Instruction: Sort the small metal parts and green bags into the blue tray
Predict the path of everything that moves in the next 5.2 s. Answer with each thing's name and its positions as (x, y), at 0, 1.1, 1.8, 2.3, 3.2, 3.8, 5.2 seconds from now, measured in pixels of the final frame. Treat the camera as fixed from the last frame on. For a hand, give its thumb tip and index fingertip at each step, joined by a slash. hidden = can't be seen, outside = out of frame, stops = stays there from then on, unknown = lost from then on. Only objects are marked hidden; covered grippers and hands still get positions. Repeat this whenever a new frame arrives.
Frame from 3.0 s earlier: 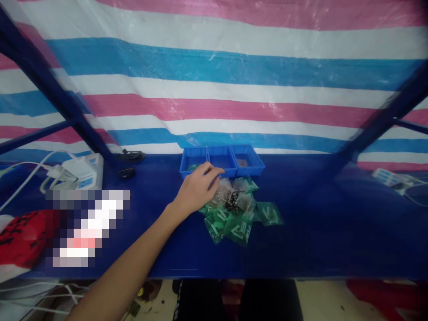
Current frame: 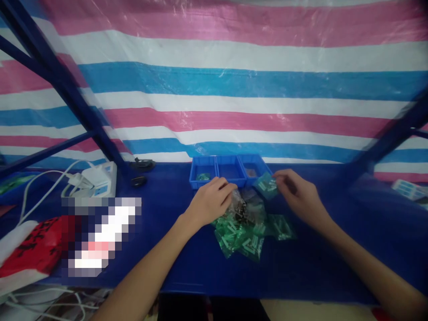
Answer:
small green bag: (266, 185) (249, 193) (243, 188) (246, 191) (245, 190) (248, 189) (207, 174)
left hand: (231, 193)/(237, 188) (240, 196)/(240, 192) (238, 201)/(245, 184) (240, 197)/(245, 185) (234, 193)/(244, 186) (240, 201)/(247, 186) (206, 173)/(209, 169)
right hand: (277, 181)/(274, 180) (257, 203)/(251, 196) (249, 192)/(250, 199) (257, 190)/(251, 201) (251, 194)/(247, 190) (254, 192)/(255, 202) (228, 180)/(226, 180)

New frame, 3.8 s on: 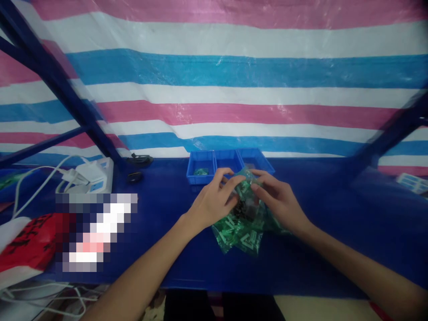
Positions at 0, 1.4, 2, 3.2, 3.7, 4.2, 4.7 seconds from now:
small green bag: (245, 183) (203, 168) stops
clear bag of small metal parts: (243, 208) (243, 208) (241, 201) (240, 202) (241, 200) (241, 200) (243, 197)
left hand: (238, 195)/(245, 180) (203, 168)/(206, 163) (231, 191)/(232, 186) (237, 186)/(237, 187) (234, 194)/(243, 186) (236, 191)/(240, 188) (234, 190)/(241, 174)
right hand: (252, 186)/(254, 196) (225, 174)/(224, 174) (250, 195)/(243, 192) (249, 192)/(244, 191) (250, 190)/(248, 186) (249, 193)/(246, 190) (254, 186)/(252, 186)

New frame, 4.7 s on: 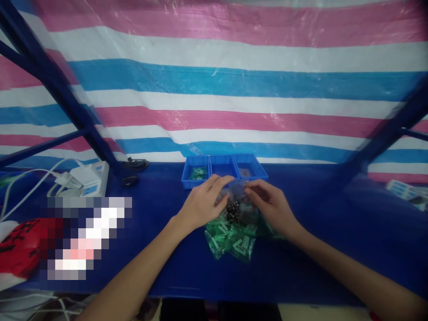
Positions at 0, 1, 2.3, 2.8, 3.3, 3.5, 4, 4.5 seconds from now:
left hand: (227, 195)/(233, 179) (228, 195)/(234, 190) (230, 199)/(237, 193) (233, 203)/(237, 186) (231, 195)/(236, 190) (232, 197)/(234, 180) (231, 197)/(236, 192) (231, 197)/(238, 181)
right hand: (246, 191)/(244, 191) (241, 196)/(241, 201) (241, 199)/(240, 200) (244, 196)/(240, 194) (241, 197)/(239, 196) (242, 195)/(242, 200) (242, 198)/(240, 201) (247, 190)/(241, 189)

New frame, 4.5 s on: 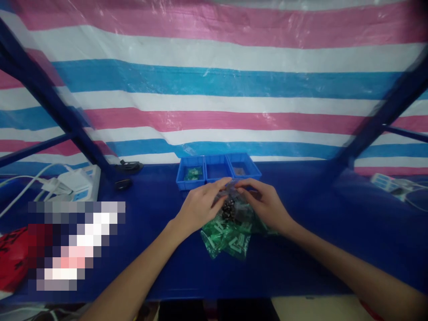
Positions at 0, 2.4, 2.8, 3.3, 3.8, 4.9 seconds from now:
left hand: (226, 197)/(232, 180) (220, 193)/(225, 188) (220, 193)/(224, 187) (215, 190)/(220, 186) (210, 190)/(213, 186) (212, 193)/(211, 193)

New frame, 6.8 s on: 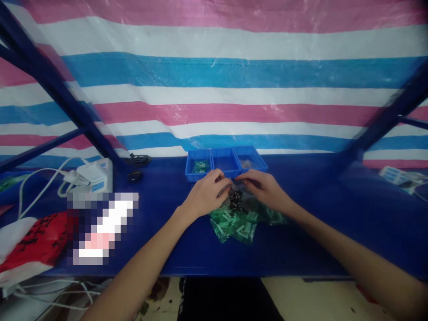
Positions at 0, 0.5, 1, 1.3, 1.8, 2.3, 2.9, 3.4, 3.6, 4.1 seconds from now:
small dark metal part: hidden hidden hidden hidden hidden hidden (237, 180) (233, 169) (226, 161) (218, 166)
left hand: (228, 188)/(231, 184) (231, 190)/(232, 188) (235, 191)/(232, 189) (233, 187)/(233, 187) (234, 189)/(236, 186) (234, 188)/(235, 184) (233, 187)/(236, 179) (223, 181)/(229, 171) (222, 183)/(226, 180) (222, 184)/(224, 182)
right hand: (245, 181)/(237, 181) (236, 188)/(235, 185) (237, 187)/(234, 187) (236, 191)/(234, 191) (236, 187)/(238, 192) (235, 187)/(235, 191) (238, 182)/(238, 190) (236, 170)/(235, 170) (229, 161)/(228, 162) (230, 158)/(223, 160)

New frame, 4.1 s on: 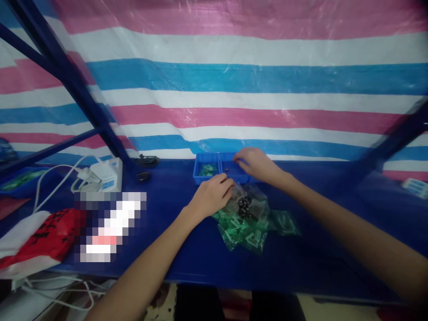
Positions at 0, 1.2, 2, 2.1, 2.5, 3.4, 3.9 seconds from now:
left hand: (231, 188)/(233, 186) (233, 190)/(233, 188) (243, 197)/(239, 195) (243, 196)/(240, 194) (243, 194)/(241, 192) (245, 198)/(240, 198) (246, 194)/(245, 188)
right hand: (239, 162)/(232, 163) (247, 202)/(246, 204) (248, 192)/(246, 194) (248, 192)/(245, 193) (247, 193)/(244, 196) (247, 191)/(247, 197) (248, 193)/(247, 201)

